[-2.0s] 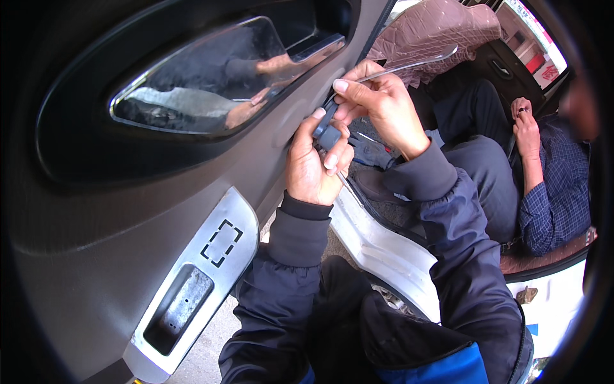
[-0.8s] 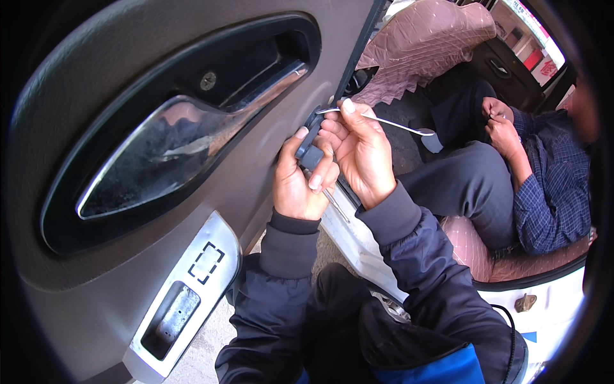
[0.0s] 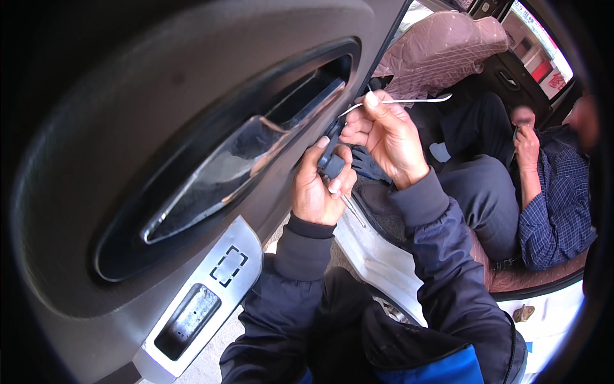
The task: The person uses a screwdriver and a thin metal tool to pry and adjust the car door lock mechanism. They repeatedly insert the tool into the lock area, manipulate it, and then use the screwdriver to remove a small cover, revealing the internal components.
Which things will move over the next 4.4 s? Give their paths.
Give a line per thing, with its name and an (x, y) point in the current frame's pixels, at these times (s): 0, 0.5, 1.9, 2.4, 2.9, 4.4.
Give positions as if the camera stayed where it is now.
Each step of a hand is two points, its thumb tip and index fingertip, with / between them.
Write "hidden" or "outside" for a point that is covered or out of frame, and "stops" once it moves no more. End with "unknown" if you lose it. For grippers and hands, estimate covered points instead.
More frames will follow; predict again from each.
left hand: (317, 137)/(341, 152) (314, 135)/(340, 153) (315, 135)/(339, 149) (312, 135)/(338, 154) (313, 134)/(337, 148) (315, 133)/(336, 140)
right hand: (371, 98)/(362, 104) (360, 101)/(355, 107) (358, 98)/(354, 106) (355, 103)/(353, 109) (348, 103)/(347, 108) (355, 97)/(353, 105)

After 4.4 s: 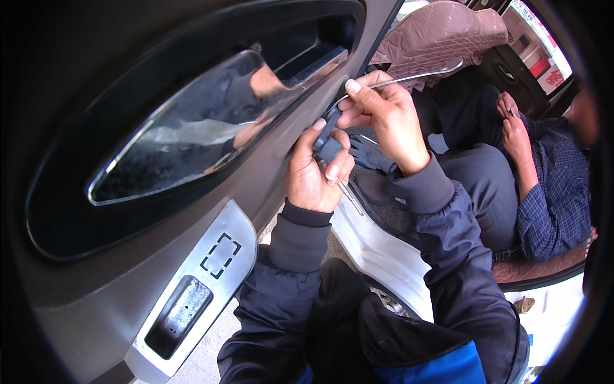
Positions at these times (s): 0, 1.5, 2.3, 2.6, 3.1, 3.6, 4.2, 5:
flat metal pry tool: (400, 80) (406, 97) (396, 83) (394, 89) (399, 78) (402, 79) (412, 92) (407, 121)
left hand: (312, 121)/(334, 129) (312, 126)/(339, 141) (310, 123)/(336, 139) (311, 126)/(339, 143) (313, 125)/(336, 136) (314, 126)/(338, 132) (313, 124)/(337, 122) (311, 125)/(345, 119)
right hand: (355, 84)/(352, 92) (362, 97)/(356, 100) (359, 83)/(357, 91) (363, 84)/(360, 90) (354, 87)/(353, 95) (352, 95)/(354, 96) (368, 95)/(360, 100) (370, 117)/(368, 119)

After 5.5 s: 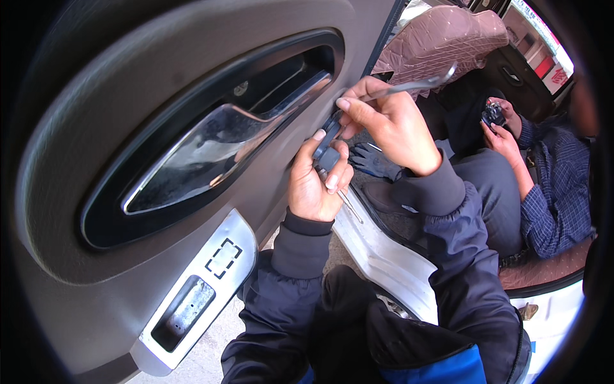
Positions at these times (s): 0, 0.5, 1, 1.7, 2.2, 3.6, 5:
flat metal pry tool: (398, 88) (395, 98) (402, 98) (403, 95) (400, 93) (404, 106) (404, 129)
screwdriver: (340, 193) (342, 193) (341, 194) (339, 195) (342, 198) (338, 204) (324, 207)
left hand: (313, 132)/(339, 136) (316, 131)/(340, 132) (314, 132)/(338, 143) (312, 140)/(340, 137) (311, 143)/(340, 138) (307, 147)/(337, 136) (291, 161)/(327, 141)

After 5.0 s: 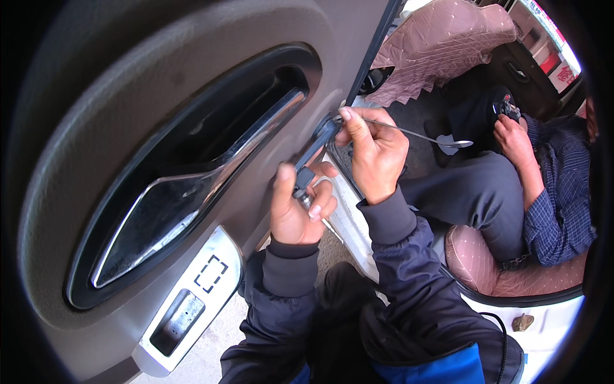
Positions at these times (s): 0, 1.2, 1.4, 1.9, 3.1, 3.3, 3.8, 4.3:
flat metal pry tool: (403, 131) (406, 111) (405, 111) (399, 135) (402, 124) (396, 143) (382, 134) (404, 124)
left hand: (282, 166)/(321, 143) (302, 166)/(324, 147) (303, 166)/(324, 149) (298, 164)/(321, 152) (298, 165)/(323, 145) (296, 166)/(321, 146) (297, 166)/(322, 148) (302, 169)/(316, 152)
right hand: (345, 115)/(343, 118) (345, 106)/(340, 108) (344, 111)/(338, 113) (342, 116)/(338, 115) (346, 114)/(340, 114) (351, 117)/(343, 114) (361, 115)/(343, 118) (356, 111)/(347, 108)

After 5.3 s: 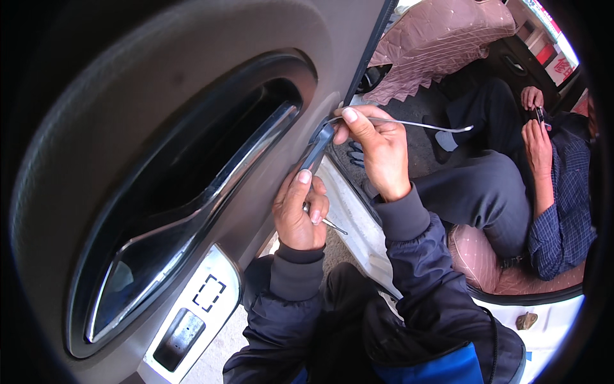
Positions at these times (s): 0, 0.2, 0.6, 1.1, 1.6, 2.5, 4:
flat metal pry tool: (401, 122) (397, 141) (393, 156) (391, 144) (396, 106) (395, 131) (390, 135)
right hand: (348, 112)/(338, 115) (350, 119)/(340, 117) (354, 126)/(342, 120) (365, 122)/(345, 119) (351, 104)/(337, 114) (364, 115)/(345, 116) (371, 118)/(349, 113)

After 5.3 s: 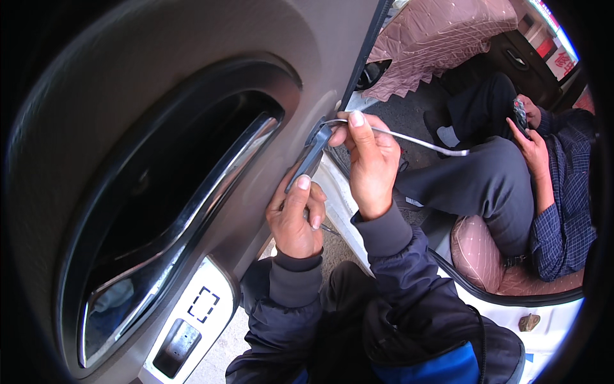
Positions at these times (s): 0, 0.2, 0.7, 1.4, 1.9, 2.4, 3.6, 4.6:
flat metal pry tool: (397, 135) (395, 148) (390, 158) (388, 155) (405, 150) (408, 102) (362, 192) (367, 184)
screwdriver: (322, 227) (324, 227) (325, 233) (321, 228) (324, 227) (325, 223) (301, 244) (300, 257)
dark gray window crank handle: (310, 156) (308, 157) (309, 156) (309, 155) (312, 155) (312, 152) (287, 182) (285, 195)
left hand: (300, 180)/(309, 162) (300, 180)/(309, 164) (290, 182)/(308, 169) (298, 178)/(310, 160) (304, 178)/(313, 158) (303, 176)/(312, 158) (282, 203)/(290, 186) (278, 216)/(290, 198)
right hand: (357, 118)/(340, 116) (357, 126)/(344, 118) (360, 131)/(345, 120) (370, 130)/(349, 122) (371, 124)/(355, 118) (346, 103)/(341, 121) (322, 166)/(321, 153) (311, 175)/(311, 165)

